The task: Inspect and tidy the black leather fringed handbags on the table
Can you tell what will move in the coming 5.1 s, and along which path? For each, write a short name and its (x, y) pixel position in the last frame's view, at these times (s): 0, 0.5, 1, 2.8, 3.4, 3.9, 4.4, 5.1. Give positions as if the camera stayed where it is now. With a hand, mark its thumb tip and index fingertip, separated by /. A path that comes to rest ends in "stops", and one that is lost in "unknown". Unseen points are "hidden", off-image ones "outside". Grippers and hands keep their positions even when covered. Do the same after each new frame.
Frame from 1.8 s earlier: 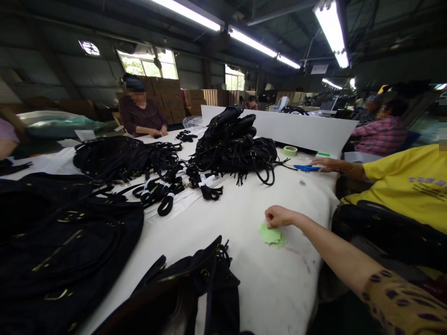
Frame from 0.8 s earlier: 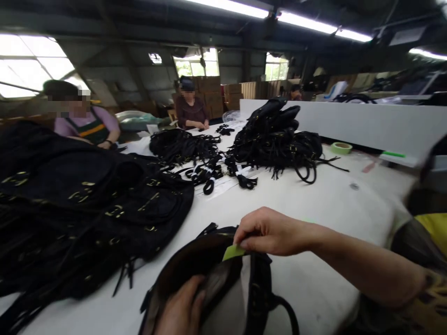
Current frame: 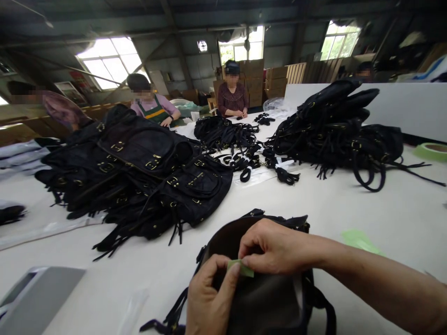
black leather fringed handbag: (253, 279) (249, 281) (252, 276) (258, 270) (256, 259) (248, 259) (257, 248) (257, 248)
small green paper tag: (241, 268) (235, 238) hidden hidden hidden hidden hidden hidden
right hand: (250, 261)/(244, 268) (252, 242)/(247, 246) (269, 221)/(257, 202) (285, 212)/(271, 200) (239, 239)/(227, 217) (229, 235)/(221, 226) outside outside

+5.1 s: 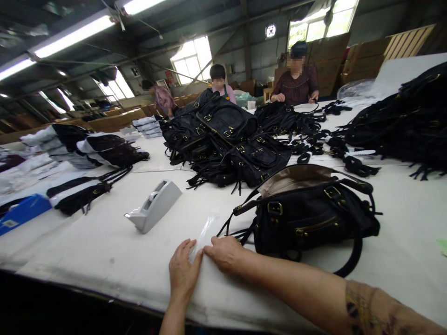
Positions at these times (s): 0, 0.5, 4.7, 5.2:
bundled black strap with white band: (360, 167) (360, 167) (366, 160) (383, 133)
left hand: (200, 249)/(195, 241) (197, 250)/(194, 242) (377, 172)/(369, 162) (372, 114)/(361, 119)

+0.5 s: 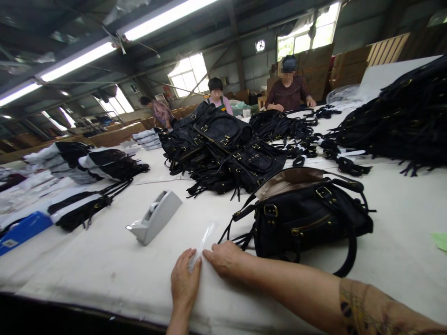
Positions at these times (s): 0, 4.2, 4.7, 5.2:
bundled black strap with white band: (352, 167) (357, 160) (366, 135) (386, 266)
left hand: (198, 258)/(195, 251) (368, 171)/(360, 162) (353, 118)/(344, 123) unknown

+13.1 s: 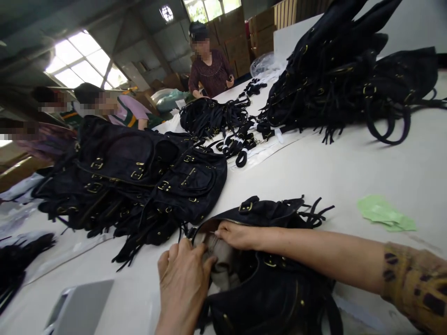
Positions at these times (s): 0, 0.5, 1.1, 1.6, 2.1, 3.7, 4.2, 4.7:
black leather fringed handbag: (265, 270) (267, 276) (268, 283) (266, 293) (262, 291) (273, 295) (264, 283) (257, 275)
thin clear plastic loop fastener: hidden hidden hidden hidden hidden (211, 272) (208, 282) (208, 295)
left hand: (208, 256)/(205, 254) (210, 258)/(212, 257) (212, 273)/(213, 275) (206, 279)/(206, 283) (206, 280)/(206, 284) (208, 284)/(208, 272) (195, 299)/(198, 300) (204, 305)/(209, 307)

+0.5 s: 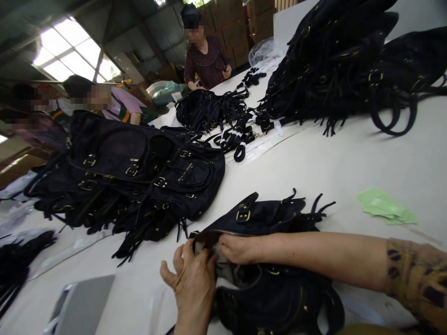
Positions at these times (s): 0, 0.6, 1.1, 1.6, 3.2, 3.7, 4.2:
black leather fringed handbag: (265, 270) (267, 277) (264, 287) (260, 285) (271, 288) (263, 278) (255, 271)
thin clear plastic loop fastener: hidden hidden hidden hidden (210, 267) (206, 278) (205, 293)
left hand: (208, 254)/(210, 252) (211, 268)/(212, 271) (204, 275)/(205, 278) (204, 275)/(205, 279) (207, 279)/(207, 268) (193, 295)/(196, 296) (200, 304)/(207, 304)
right hand: (217, 250)/(219, 256) (220, 264)/(227, 269) (219, 280)/(227, 284) (216, 284)/(225, 285) unknown

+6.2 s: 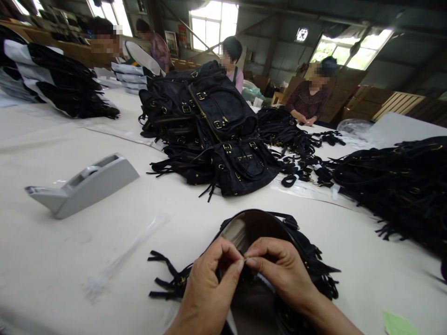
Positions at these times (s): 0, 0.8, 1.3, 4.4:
black leather fringed handbag: (257, 274) (257, 274) (256, 289) (258, 230)
bundled black strap with white band: hidden hidden (245, 269) (289, 331)
left hand: (239, 259)/(237, 265) (238, 265)/(220, 276) unknown
right hand: (245, 261)/(246, 263) (255, 270)/(248, 278) (285, 280)/(289, 281) unknown

